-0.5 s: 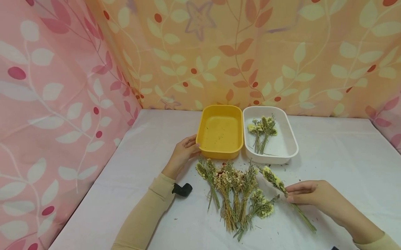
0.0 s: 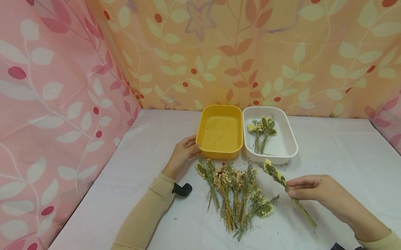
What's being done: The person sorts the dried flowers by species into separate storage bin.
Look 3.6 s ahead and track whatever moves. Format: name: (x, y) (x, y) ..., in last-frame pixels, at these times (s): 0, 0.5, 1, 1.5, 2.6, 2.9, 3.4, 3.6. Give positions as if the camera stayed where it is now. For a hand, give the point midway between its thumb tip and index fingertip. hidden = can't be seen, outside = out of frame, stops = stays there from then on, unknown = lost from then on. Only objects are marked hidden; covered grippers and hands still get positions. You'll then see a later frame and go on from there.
yellow dried flower bunch: (286, 186) (288, 176) (283, 165) (280, 149) (268, 128) (265, 125) (261, 127) (260, 129)
right hand: (288, 189) (291, 179) (285, 167) (282, 153) (268, 128) (265, 127) (262, 128) (262, 129)

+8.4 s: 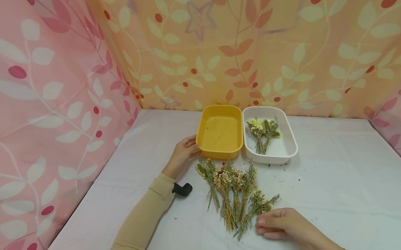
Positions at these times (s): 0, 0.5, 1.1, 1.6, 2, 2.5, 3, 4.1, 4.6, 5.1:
yellow dried flower bunch: (254, 210) (256, 210) (264, 203) (267, 202) (275, 199) (281, 186) (282, 164) (271, 133) (268, 130) (266, 130)
right hand: (257, 223) (258, 218) (264, 208) (268, 206) (274, 203) (281, 191) (279, 171) (271, 135) (269, 131) (266, 131)

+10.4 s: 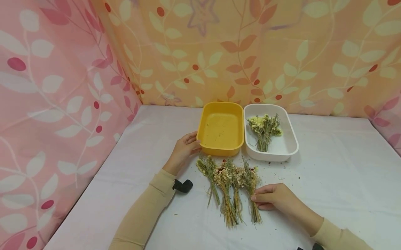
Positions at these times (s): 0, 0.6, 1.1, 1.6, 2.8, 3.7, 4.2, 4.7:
cream and red dried flower bunch: (252, 190) (254, 181) (249, 164) (241, 148) (221, 124) (215, 125) (214, 127) (214, 130)
right hand: (251, 199) (253, 187) (248, 170) (241, 155) (221, 130) (214, 130) (212, 134) (213, 137)

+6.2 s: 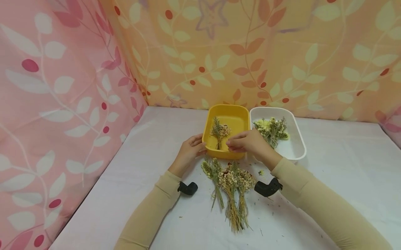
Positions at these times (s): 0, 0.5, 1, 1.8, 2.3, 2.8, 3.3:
right hand: (227, 142) (238, 156) (245, 168) (248, 192) (244, 197) (241, 194) (241, 192)

